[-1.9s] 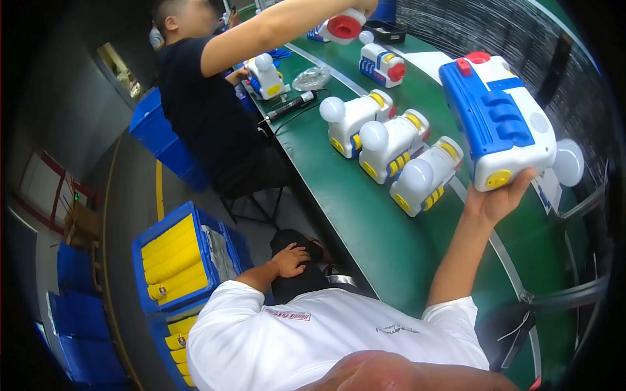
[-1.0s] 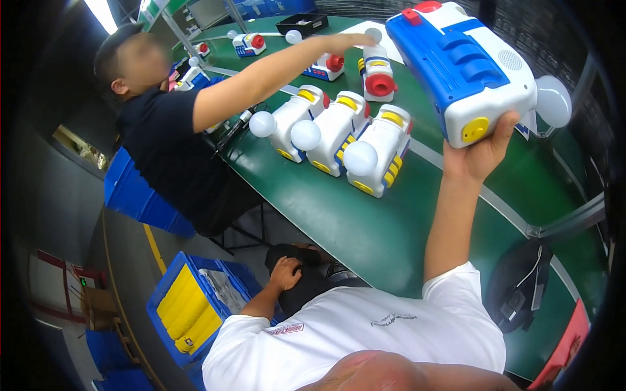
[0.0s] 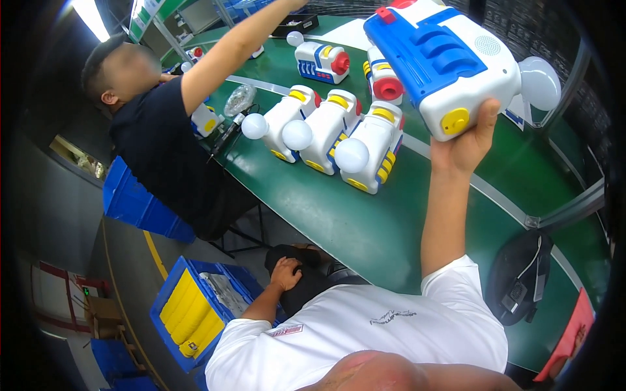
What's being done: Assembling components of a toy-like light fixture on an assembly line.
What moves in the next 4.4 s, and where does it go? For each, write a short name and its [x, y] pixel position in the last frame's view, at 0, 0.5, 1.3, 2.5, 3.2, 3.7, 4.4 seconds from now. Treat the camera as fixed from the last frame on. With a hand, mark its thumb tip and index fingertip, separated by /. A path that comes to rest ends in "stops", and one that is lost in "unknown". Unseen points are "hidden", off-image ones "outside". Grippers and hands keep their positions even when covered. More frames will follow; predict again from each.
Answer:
white and blue toy projector with bulb: [442, 66] [440, 65] [310, 23] hidden hidden hidden hidden
white toy projector with bulb and yellow cards: [372, 149] [372, 149] [372, 149] [432, 178] [415, 180] [358, 168] [363, 161]
right hand: [496, 106]/[476, 73] [478, 96]/[463, 67] [345, 62]/[371, 20] [472, 195]/[458, 164] [427, 204]/[451, 157] [341, 202]/[361, 162] [353, 187]/[368, 155]

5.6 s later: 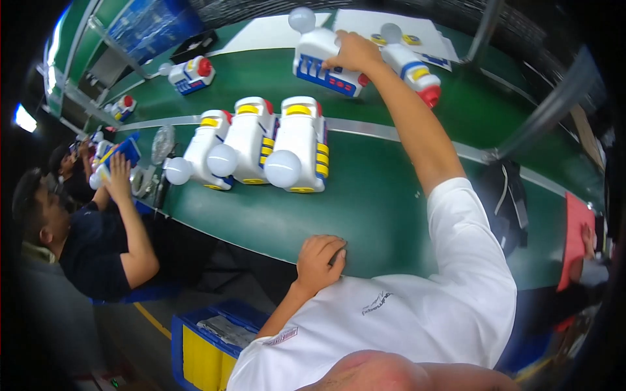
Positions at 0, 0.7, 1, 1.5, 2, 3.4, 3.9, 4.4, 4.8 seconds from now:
blue-striped toy projector with bulb: [330, 65] [411, 175] [418, 171] stops
yellow card with black label: hidden hidden hidden hidden hidden [390, 382] outside [473, 346] [482, 303]
left hand: [342, 253]/[343, 245] [351, 285]/[360, 280] [335, 290]/[344, 279] [322, 296]/[331, 287] [293, 268]/[293, 261] [281, 246]/[281, 242] [281, 246]/[285, 240] [271, 242]/[272, 235] [273, 264]/[274, 258]
right hand: [327, 69]/[338, 39] [407, 180]/[422, 139] [464, 339]/[470, 339] [420, 310]/[431, 314] [338, 214]/[339, 208] [393, 378]/[397, 385] outside [466, 354]/[473, 351] [483, 313]/[486, 313]

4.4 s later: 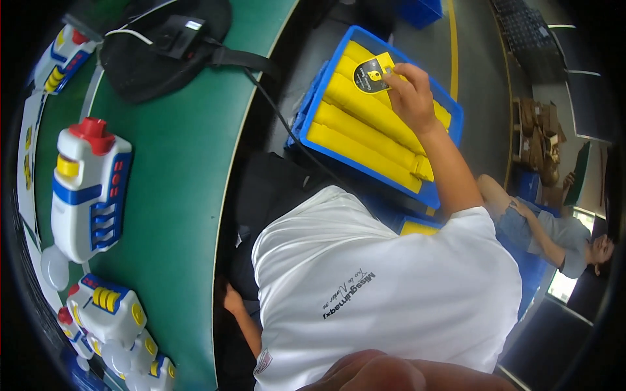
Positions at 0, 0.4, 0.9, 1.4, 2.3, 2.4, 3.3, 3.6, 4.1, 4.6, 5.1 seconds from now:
yellow card with black label: [375, 73] [282, 68] [214, 298] [237, 289] [245, 288] [248, 283] [255, 293] [238, 321] [147, 273] [146, 219] [152, 231]
pair of yellow cards with blue labels: hidden hidden hidden [439, 265] [427, 312] [419, 328] [404, 336] [322, 361] [177, 294] [166, 255] [171, 264]
left hand: [229, 284]/[222, 281] [244, 295]/[239, 293] [382, 327]/[381, 328] [427, 262]/[433, 260] [424, 310]/[427, 317] [415, 322]/[417, 329] [400, 332]/[405, 333] [330, 359]/[325, 366] [192, 302]/[174, 298] [160, 266]/[154, 258] [163, 274]/[158, 266]
right hand: [386, 83]/[383, 76] [304, 65]/[300, 63] [221, 301]/[207, 298] [237, 295]/[231, 291] [248, 287]/[241, 290] [248, 282]/[244, 286] [257, 289]/[250, 294] [248, 315]/[231, 320] [163, 276]/[132, 260] [158, 221]/[137, 202] [164, 234]/[144, 214]

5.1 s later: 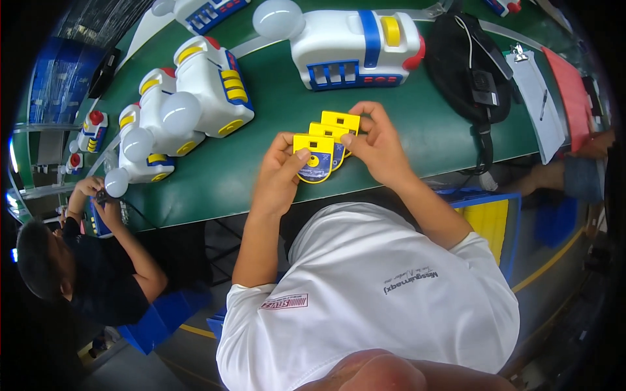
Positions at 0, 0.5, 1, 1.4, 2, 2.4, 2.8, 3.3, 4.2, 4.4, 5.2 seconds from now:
blue-striped toy projector with bulb: [355, 49] [355, 49] [355, 49] [350, 51] [365, 61] [368, 63] [372, 63] [377, 66] [361, 58] [359, 57] [265, 52]
yellow card with black label: [340, 124] [321, 138] [328, 121] [357, 113] [395, 95] [393, 91] [397, 91] [401, 95] [374, 75] [369, 73] hidden
pair of yellow cards with blue labels: [319, 152] [308, 142] [337, 141] [368, 134] [396, 121] [393, 115] [396, 115] [397, 114] [364, 90] [358, 91] hidden
left hand: [306, 148]/[306, 138] [322, 150]/[297, 123] [300, 135]/[288, 104] [325, 73]/[295, 34] [366, 110]/[318, 71] [370, 114]/[326, 73] [375, 115]/[319, 73] [380, 120]/[322, 75] [327, 113]/[299, 75] [308, 111]/[297, 75] [280, 102]/[246, 81]
right hand: [345, 137]/[352, 111] [340, 170]/[343, 133] [340, 160]/[342, 121] [365, 147]/[371, 109] [396, 131]/[407, 94] [384, 128]/[398, 92] [387, 128]/[406, 92] [392, 124]/[429, 80] [342, 96]/[390, 66] [322, 107]/[384, 62] [261, 94]/[265, 31]

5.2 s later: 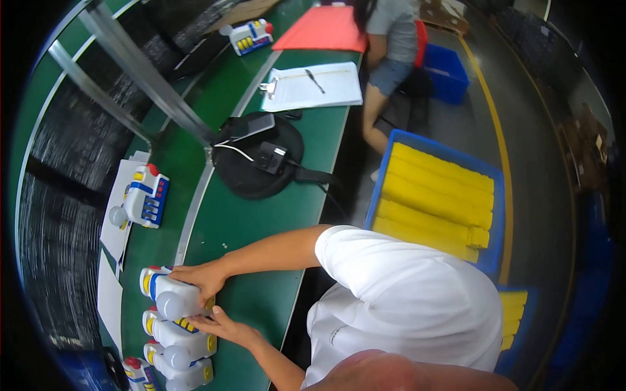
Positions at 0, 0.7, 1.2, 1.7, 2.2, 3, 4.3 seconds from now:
white toy projector with bulb and yellow cards: [181, 336] [181, 336] [181, 336] [181, 336] [181, 336] [187, 361] outside
white toy projector with bulb and yellow cards: [181, 369] [181, 369] [181, 369] [181, 369] [181, 369] [181, 386] outside
blue-striped toy projector with bulb: [178, 291] [180, 299] [180, 299] [180, 299] [180, 299] [176, 324] [180, 369]
blue-striped toy projector with bulb: [146, 196] [146, 196] [146, 196] [146, 196] [146, 196] [146, 196] [170, 130]
left hand: [210, 308]/[189, 313] [299, 300]/[295, 288] [300, 289]/[298, 281] [320, 294]/[314, 284] [299, 358]/[287, 361] [188, 377]/outside [265, 382]/[255, 387]
right hand: [206, 310]/[167, 277] [350, 205]/[352, 187] [470, 226]/[494, 224] [445, 157]/[458, 142] [271, 281]/[223, 251] [207, 315]/[179, 296] [167, 150]/[181, 128]

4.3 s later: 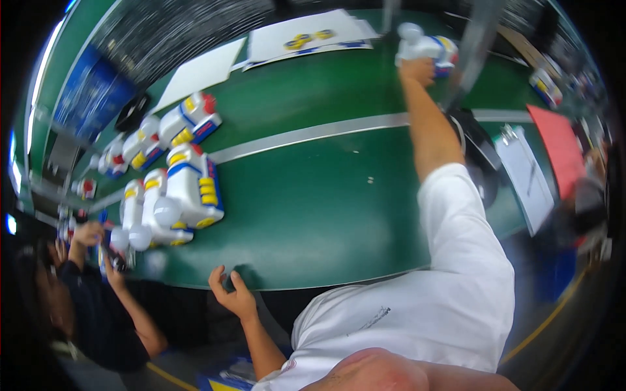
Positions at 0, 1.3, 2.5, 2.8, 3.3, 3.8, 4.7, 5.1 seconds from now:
blue-striped toy projector with bulb: [430, 56] [309, 173] [305, 180] stops
stack of yellow cards with blue labels: hidden hidden outside [241, 304] [249, 162] [244, 178] [236, 208] [243, 204]
left hand: [233, 274]/[222, 267] outside outside [255, 316]/[213, 294] [273, 167]/[235, 144] [194, 172]/[192, 163] [250, 210]/[220, 189] [261, 203]/[233, 186]
right hand: [403, 58]/[430, 63] [323, 164]/[349, 140] [362, 213]/[358, 185] [346, 248]/[335, 231] [344, 259]/[340, 239] [503, 273]/[509, 266] [425, 373]/[423, 383] [438, 368]/[439, 383]

